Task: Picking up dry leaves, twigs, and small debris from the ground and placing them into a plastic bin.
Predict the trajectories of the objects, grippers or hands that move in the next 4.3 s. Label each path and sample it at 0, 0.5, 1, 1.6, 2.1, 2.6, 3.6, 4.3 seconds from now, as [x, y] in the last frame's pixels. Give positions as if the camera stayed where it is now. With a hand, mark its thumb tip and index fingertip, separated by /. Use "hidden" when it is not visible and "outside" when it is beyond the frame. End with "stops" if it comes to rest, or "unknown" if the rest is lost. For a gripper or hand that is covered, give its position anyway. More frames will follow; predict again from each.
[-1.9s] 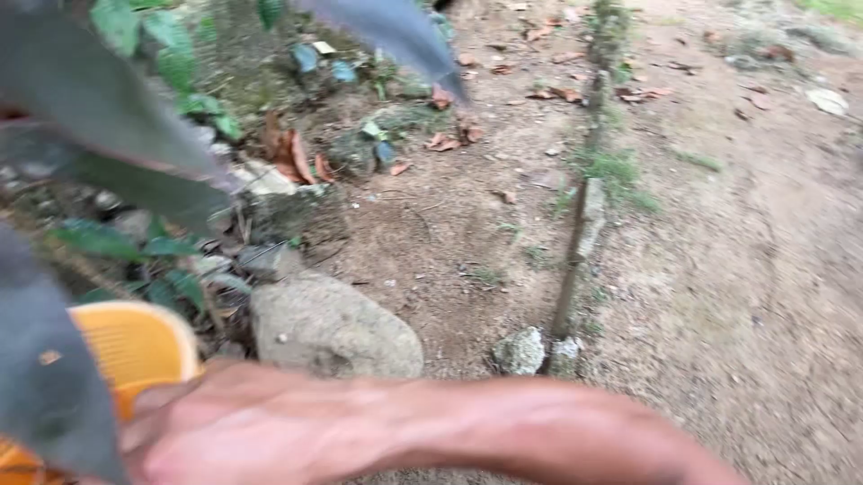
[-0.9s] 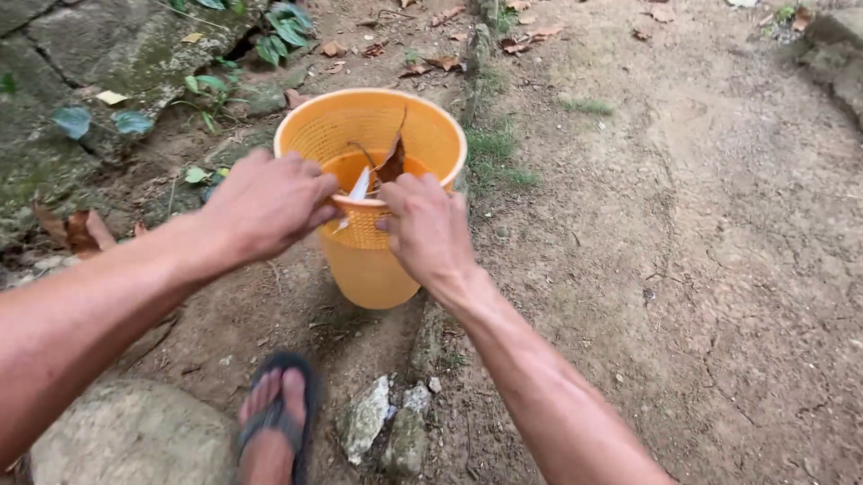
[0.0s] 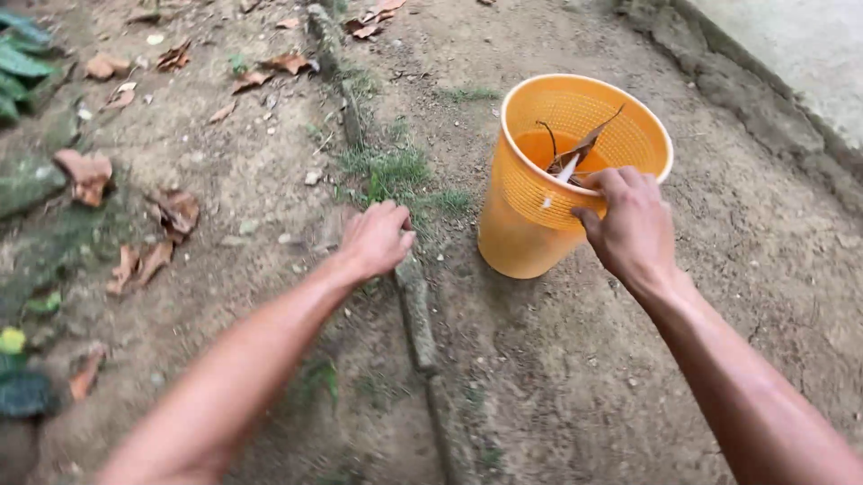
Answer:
green weed sprig: [321, 380] [321, 380] [321, 380] [337, 372] [325, 400] [312, 321] [301, 356] [315, 339]
left hand: [411, 234]/[403, 227] [400, 261]/[392, 252] [347, 325]/[350, 321] [361, 364]/[336, 381] [359, 372]/[355, 393] [337, 339]/[336, 350] [323, 353]/[332, 355] [331, 355]/[335, 368]
right hand: [575, 208]/[587, 180] [427, 250]/[419, 245] [416, 297]/[409, 299] [404, 326]/[400, 339] [372, 349]/[370, 353] [354, 353]/[349, 357] [336, 352]/[334, 351] [402, 303]/[406, 320]

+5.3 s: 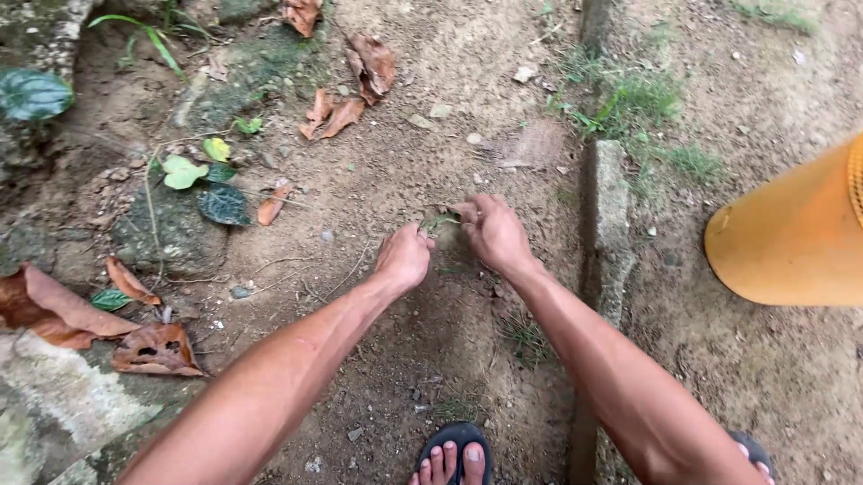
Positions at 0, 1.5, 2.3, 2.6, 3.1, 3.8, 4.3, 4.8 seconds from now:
bunch of dry brown leaves: [57, 310] [57, 310] [57, 310] [57, 310] [66, 350] [128, 364] [144, 336] [110, 330]
broad brown leaf with holes: [156, 350] [156, 350] [156, 350] [156, 350] [156, 350] [156, 350] [256, 385] [328, 337]
left hand: [425, 232]/[430, 242] [448, 216]/[451, 227] [329, 227]/[342, 240] [156, 279]/[172, 303] outside [47, 334]/[9, 363] [131, 357]/[101, 371] [71, 352]/[88, 337]
right hand: [470, 225]/[464, 213] [528, 245]/[525, 245] [390, 274]/[375, 237] [326, 347]/[309, 332] [227, 402]/[200, 394] [325, 394]/[310, 393] [260, 448]/[232, 410] [310, 379]/[323, 372]

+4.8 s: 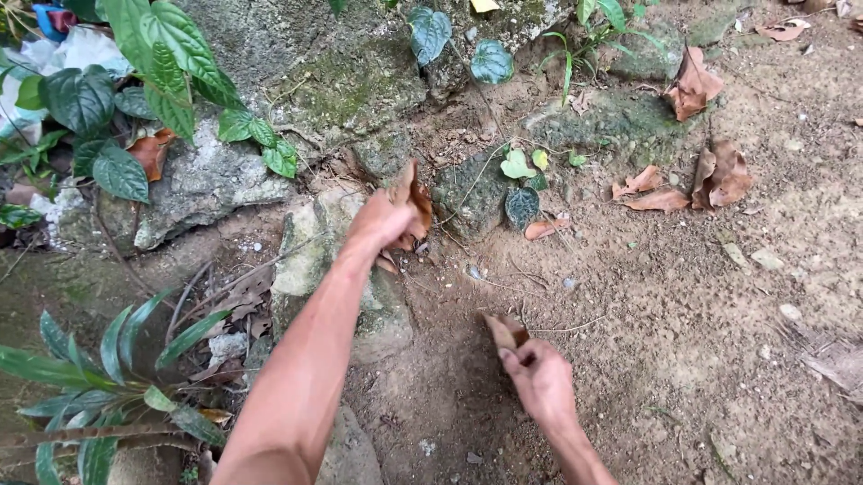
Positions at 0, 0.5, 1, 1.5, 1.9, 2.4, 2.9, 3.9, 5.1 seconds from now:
bunch of dry brown leaves: [409, 213] [415, 200] [414, 195] [480, 155] [675, 217] outside hidden hidden hidden
broad brown leaf with holes: [506, 331] [529, 300] [493, 288] [623, 295] [766, 345] outside hidden hidden hidden
left hand: [417, 214]/[424, 211] [426, 210]/[401, 201] [422, 194]/[415, 204] [508, 149]/[505, 160] [712, 239]/[685, 253] outside unknown
right hand: [508, 354]/[516, 357] [547, 315]/[548, 312] [524, 292]/[519, 287] [612, 311]/[609, 316] [768, 372]/[759, 377] outside unknown

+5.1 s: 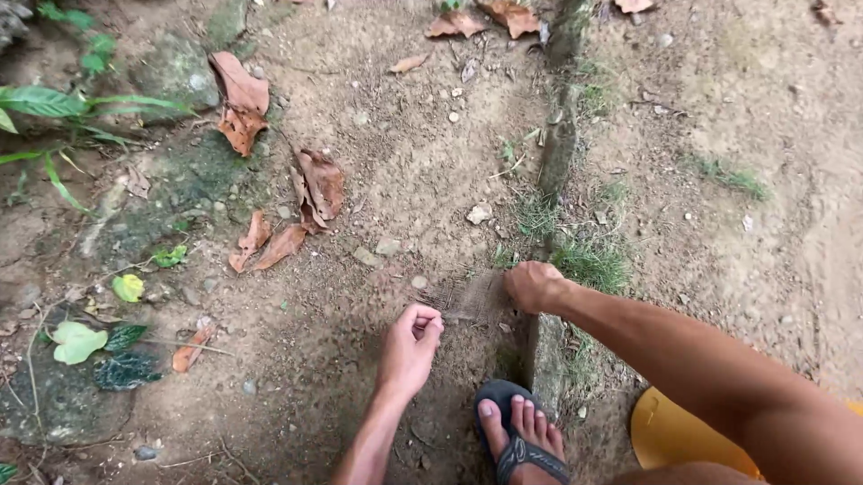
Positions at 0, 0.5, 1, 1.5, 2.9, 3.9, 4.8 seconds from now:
scrap of brown woven fiber: [475, 299] [475, 299] [475, 299] [470, 305] [415, 311] [410, 256] [390, 313]
left hand: [440, 323]/[440, 320] [429, 283]/[445, 285] [417, 291]/[423, 292] [429, 306]/[435, 305] [391, 310]/[396, 311] [403, 263]/[414, 258] [380, 328]/[381, 327]
right hand: [518, 284]/[526, 292] [451, 282]/[450, 291] [471, 264]/[482, 253] [478, 273]/[485, 281] [472, 214]/[475, 222] [432, 259]/[426, 256] [506, 146]/[505, 156]

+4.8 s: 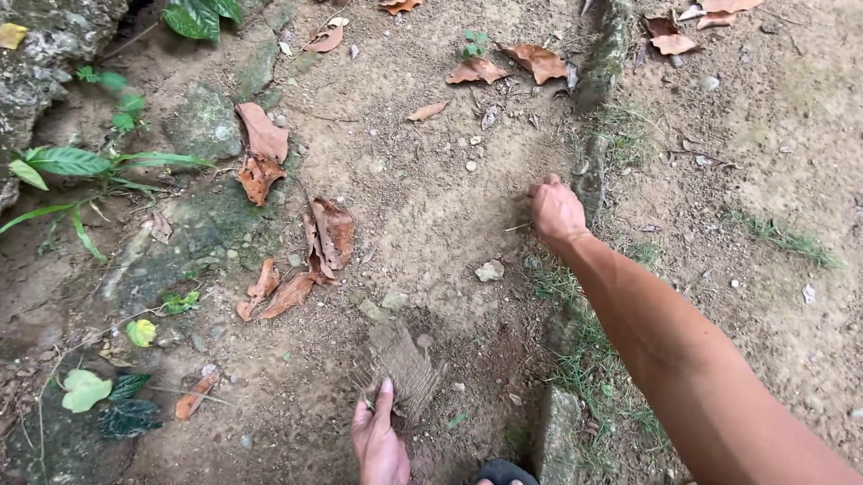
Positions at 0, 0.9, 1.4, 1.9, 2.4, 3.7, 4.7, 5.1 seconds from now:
scrap of brown woven fiber: [401, 366] [371, 373] [325, 352] [305, 396] [296, 410] [255, 424] [268, 404] [268, 420]
large curled brown leaf: [329, 237] [329, 237] [329, 237] [329, 237] [311, 249] [277, 446] [287, 438] [290, 455]
narrow brown leaf piece: hidden hidden hidden hidden hidden [297, 363] [306, 467] outside
left hand: [385, 387]/[386, 385] [357, 391]/[357, 386] [328, 379]/[328, 374] [292, 415]/[295, 417] [291, 434]/[288, 428] [266, 453]/[260, 441] [277, 442]/[271, 433] [274, 457]/[265, 446]
right hand: [541, 199]/[540, 208] [435, 299]/[419, 302] [352, 379]/[330, 372] [363, 295]/[356, 279] [289, 285]/[311, 239] [295, 439]/[288, 442] [309, 390]/[304, 384] [350, 296]/[340, 291]

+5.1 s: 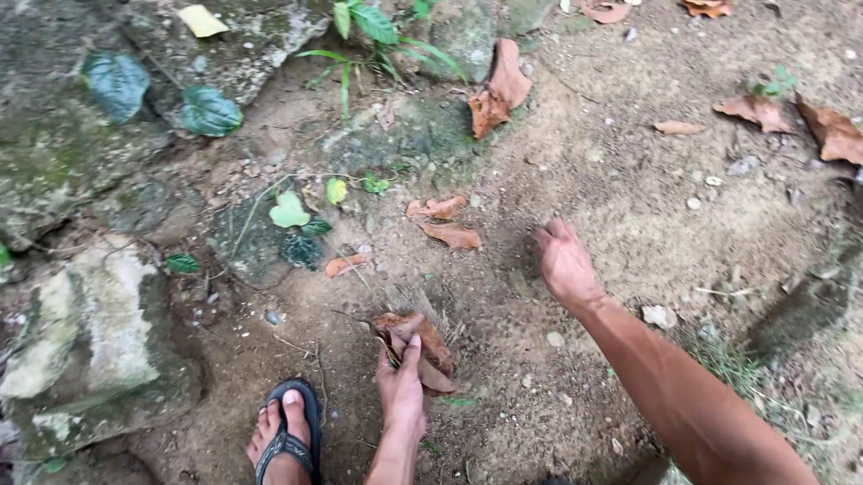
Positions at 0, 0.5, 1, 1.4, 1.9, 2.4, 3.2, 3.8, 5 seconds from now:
scrap of brown woven fiber: [418, 307] [400, 304] [372, 318] hidden hidden hidden hidden hidden hidden
large curled brown leaf: [415, 346] [412, 356] [391, 361] [383, 357] [363, 361] [314, 397] [272, 432] [289, 428] [333, 435]
elongated orange-brown leaf: [452, 236] [452, 236] [436, 225] [451, 245] [381, 339] [340, 376] hidden hidden hidden
left hand: [416, 339]/[406, 326] [416, 342]/[409, 334] [387, 354]/[377, 343] [380, 353]/[363, 342] [361, 353]/[342, 344] [320, 397]/[303, 383] [268, 434]/[254, 425] [286, 434]/[273, 423] [331, 432]/[321, 419]
right hand: [544, 247]/[534, 238] [433, 349]/[418, 339] [450, 239]/[438, 204] [440, 254]/[442, 250] [382, 353]/[372, 346] [355, 380]/[347, 361] [379, 314]/[370, 294] [369, 343]/[366, 342] [371, 292]/[351, 276]

